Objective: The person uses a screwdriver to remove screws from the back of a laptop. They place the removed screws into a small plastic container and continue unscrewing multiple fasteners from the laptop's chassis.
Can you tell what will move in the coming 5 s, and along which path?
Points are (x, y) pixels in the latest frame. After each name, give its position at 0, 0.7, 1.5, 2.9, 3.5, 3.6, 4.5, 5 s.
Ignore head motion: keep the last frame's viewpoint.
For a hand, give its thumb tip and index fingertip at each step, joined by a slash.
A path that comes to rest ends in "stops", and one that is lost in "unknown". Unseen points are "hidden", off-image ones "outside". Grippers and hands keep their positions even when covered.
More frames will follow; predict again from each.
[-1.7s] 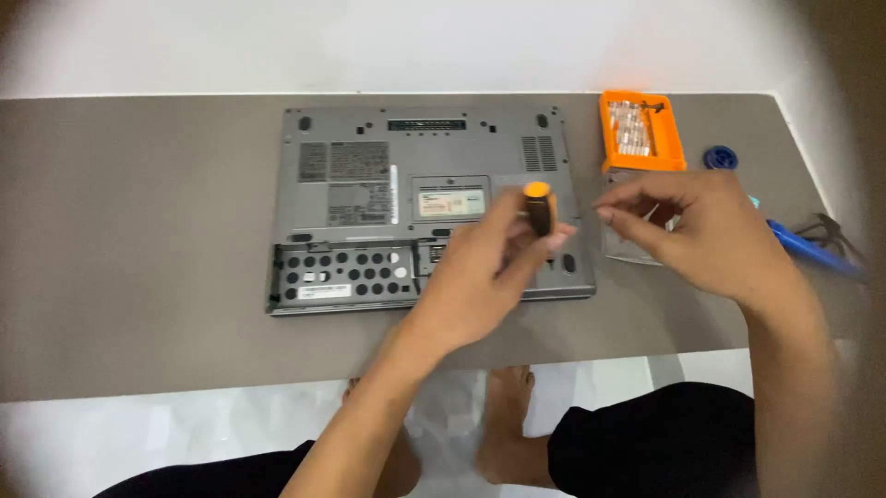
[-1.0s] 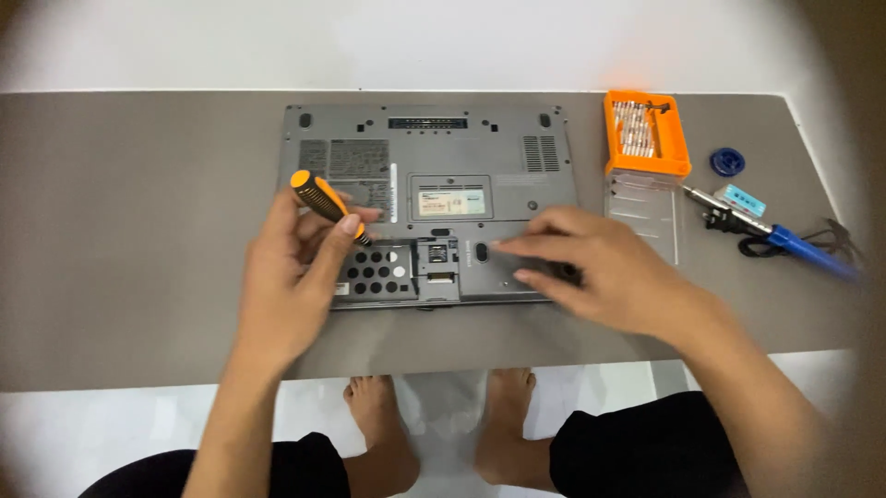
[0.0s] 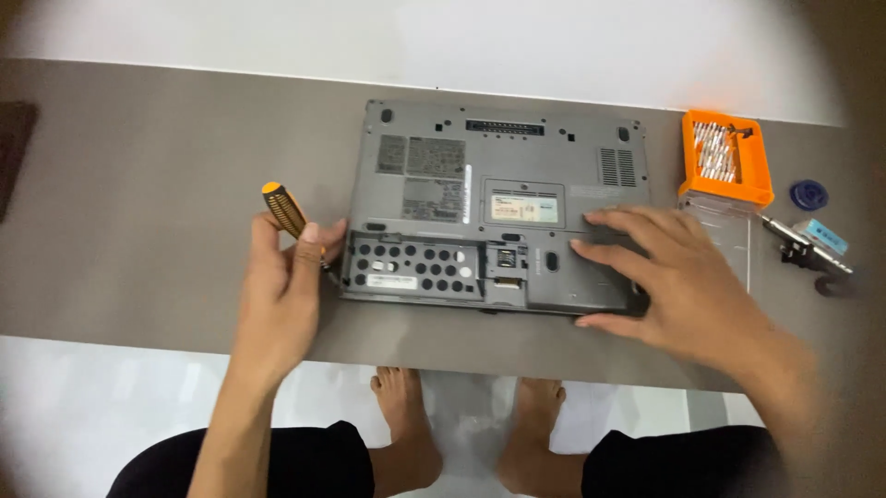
grey laptop: (498, 205) (487, 206) (503, 212) (503, 224) stops
orange and black screwdriver: (293, 224) (296, 210) (296, 200) (588, 34) (580, 26) (580, 27) (577, 36) (579, 39)
left hand: (312, 229)/(313, 235) (311, 221)/(315, 234) (328, 195)/(318, 188) (585, 58)/(590, 53) (573, 52)/(573, 51) (573, 47)/(564, 57) (567, 53)/(566, 62) (569, 58)/(571, 63)
right hand: (582, 327)/(578, 251) (568, 321)/(563, 247) (558, 300)/(557, 237) (598, 14)/outside (583, 25)/outside (584, 22)/outside (579, 37)/(587, 12) (581, 37)/(591, 19)

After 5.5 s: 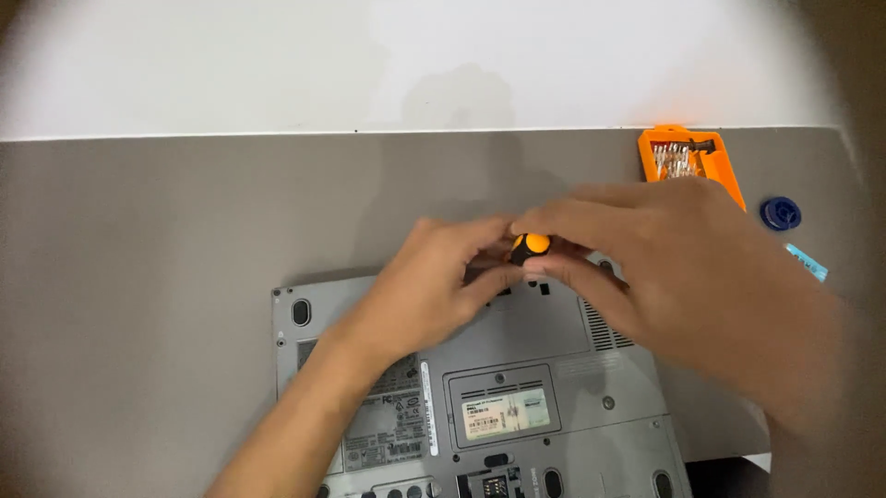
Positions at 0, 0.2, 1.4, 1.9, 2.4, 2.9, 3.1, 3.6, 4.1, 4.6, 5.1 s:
orange and black screwdriver: (525, 252) (531, 238) (534, 260) (534, 242) (540, 241) (522, 240) (531, 252) (542, 254) (532, 252) (531, 250) (533, 267)
left hand: (525, 269)/(515, 270) (537, 258)/(529, 254) (563, 284)/(545, 216) (548, 272)/(537, 233) (554, 276)/(528, 249) (560, 279)/(540, 226) (543, 277)/(549, 230) (551, 282)/(549, 220) (546, 278)/(537, 209) (551, 282)/(534, 210) (557, 294)/(539, 209)
right hand: (542, 263)/(516, 241) (515, 267)/(561, 266) (519, 229)/(584, 259) (505, 262)/(558, 239) (524, 257)/(547, 261) (514, 245)/(532, 237) (546, 250)/(525, 251) (555, 256)/(499, 238) (529, 267)/(503, 249) (527, 248)/(524, 233) (540, 258)/(521, 249)

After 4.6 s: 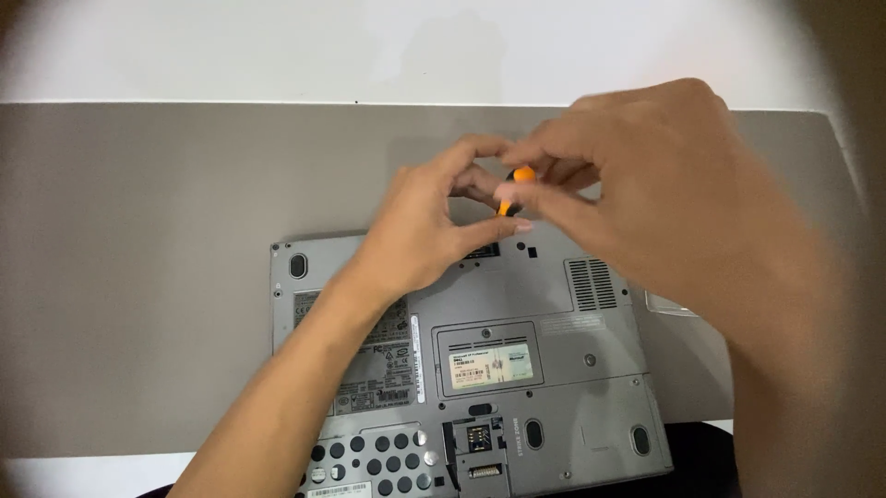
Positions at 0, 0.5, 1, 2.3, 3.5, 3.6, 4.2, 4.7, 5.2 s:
orange and black screwdriver: (512, 194) (512, 208) (518, 202) (515, 180) (510, 190) (512, 192) (501, 172) (466, 133) (498, 165)
tiny screw: hidden hidden hidden hidden hidden hidden (507, 234) (535, 233) (562, 232)
left hand: (531, 228)/(516, 159) (536, 235)/(520, 155) (523, 228)/(521, 158) (520, 217)/(528, 184) (522, 219)/(519, 195) (525, 222)/(521, 197) (522, 206)/(508, 173) (497, 158)/(479, 137) (517, 172)/(517, 164)
right hand: (506, 184)/(505, 176) (517, 194)/(501, 189) (524, 203)/(471, 193) (517, 218)/(506, 120) (551, 211)/(533, 200) (554, 212)/(534, 199) (536, 238)/(527, 210) (648, 197)/(645, 201) (562, 242)/(553, 249)

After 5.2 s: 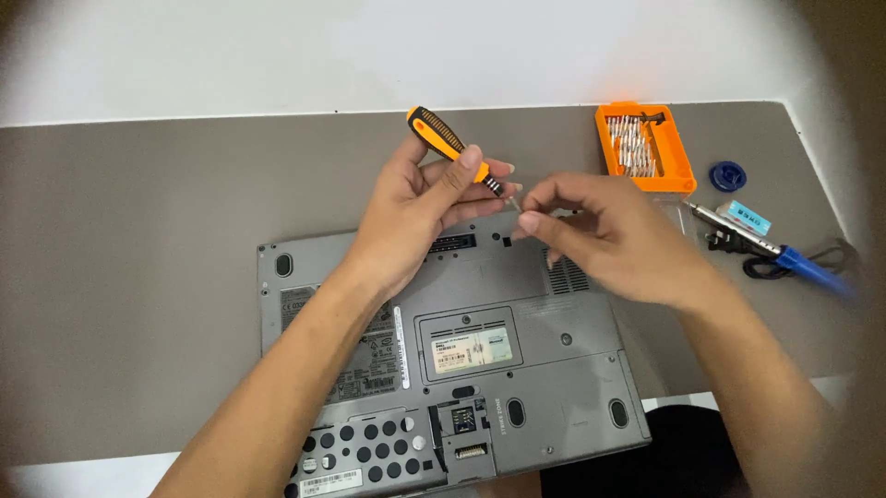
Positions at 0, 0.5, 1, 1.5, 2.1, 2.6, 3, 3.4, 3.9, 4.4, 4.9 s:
orange and black screwdriver: (457, 152) (459, 153) (453, 152) (448, 146) (544, 154) (617, 149) (618, 155) (617, 157) (616, 161) (614, 169) (618, 173)
left hand: (473, 157)/(476, 152) (481, 163)/(482, 165) (472, 158)/(481, 162) (471, 157)/(473, 157) (556, 184)/(567, 157) (608, 176)/(611, 154) (608, 180)/(611, 159) (602, 179)/(618, 148) (607, 184)/(617, 163) (613, 188)/(617, 186) (629, 193)/(620, 171)
right hand: (523, 223)/(517, 230) (515, 223)/(517, 232) (510, 211)/(515, 215) (639, 211)/(635, 212) (627, 130)/(612, 119) (622, 126)/(610, 116) (623, 131)/(613, 124) (620, 131)/(613, 127) (615, 139)/(614, 140) (609, 145)/(646, 171) (610, 146)/(655, 165)

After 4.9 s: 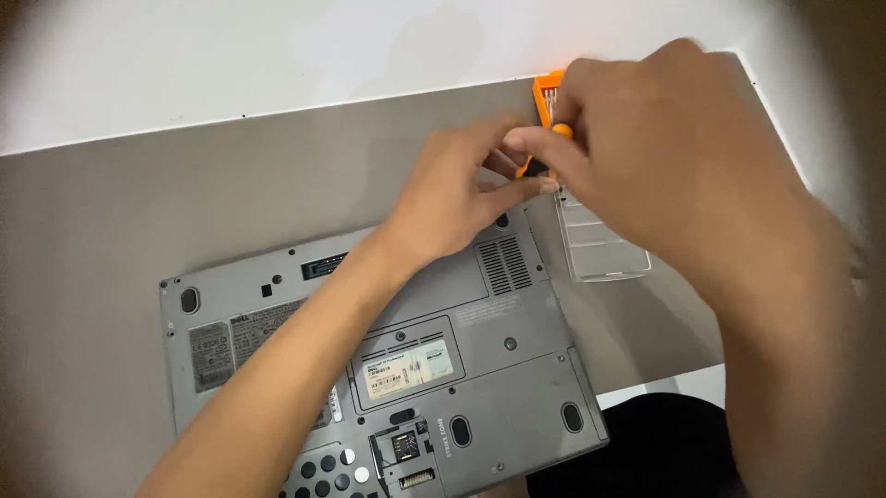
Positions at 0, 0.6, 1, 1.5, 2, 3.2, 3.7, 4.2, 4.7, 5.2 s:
left hand: (553, 184)/(542, 159) (561, 186)/(555, 177) (533, 183)/(535, 185) (548, 188)/(546, 170) (552, 186)/(571, 153) (537, 182)/(533, 172) (542, 187)/(527, 186) (544, 181)/(511, 181) (552, 191)/(513, 182) (549, 191)/(520, 173)
right hand: (524, 133)/(579, 148) (531, 141)/(564, 175) (537, 165)/(519, 133) (549, 159)/(521, 150) (521, 149)/(516, 148) (534, 162)/(536, 116) (541, 150)/(559, 114) (506, 145)/(571, 118) (518, 138)/(566, 162) (521, 137)/(554, 139)

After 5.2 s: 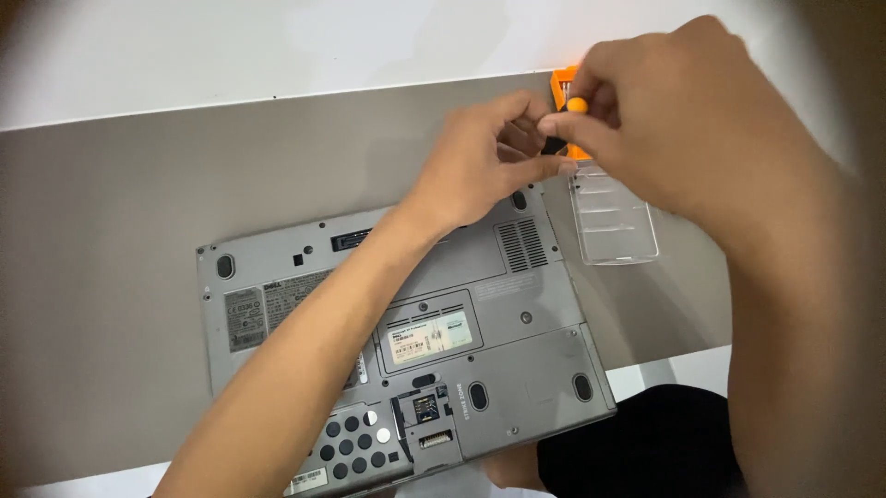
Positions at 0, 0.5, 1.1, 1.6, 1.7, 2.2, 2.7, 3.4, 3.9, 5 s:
orange and black screwdriver: (558, 138) (558, 139) (560, 136) (555, 137) (554, 134) (555, 117) (533, 81) (512, 84) (541, 124) (559, 148)
tiny screw: hidden hidden hidden hidden hidden hidden (565, 155) (585, 180) hidden hidden
left hand: (574, 169)/(548, 151) (572, 173)/(547, 148) (559, 163)/(561, 144) (569, 160)/(565, 157) (570, 166)/(561, 162) (563, 150)/(566, 140) (558, 110)/(562, 94) (537, 105)/(543, 94) (554, 153)/(556, 152) (559, 172)/(556, 150)
right hand: (552, 117)/(581, 121) (565, 120)/(573, 133) (589, 122)/(552, 132) (586, 133)/(544, 144) (585, 140)/(542, 142) (591, 76)/(592, 55) (563, 164)/(568, 163) (599, 183)/(596, 179) (607, 126)/(601, 126) (558, 113)/(549, 133)

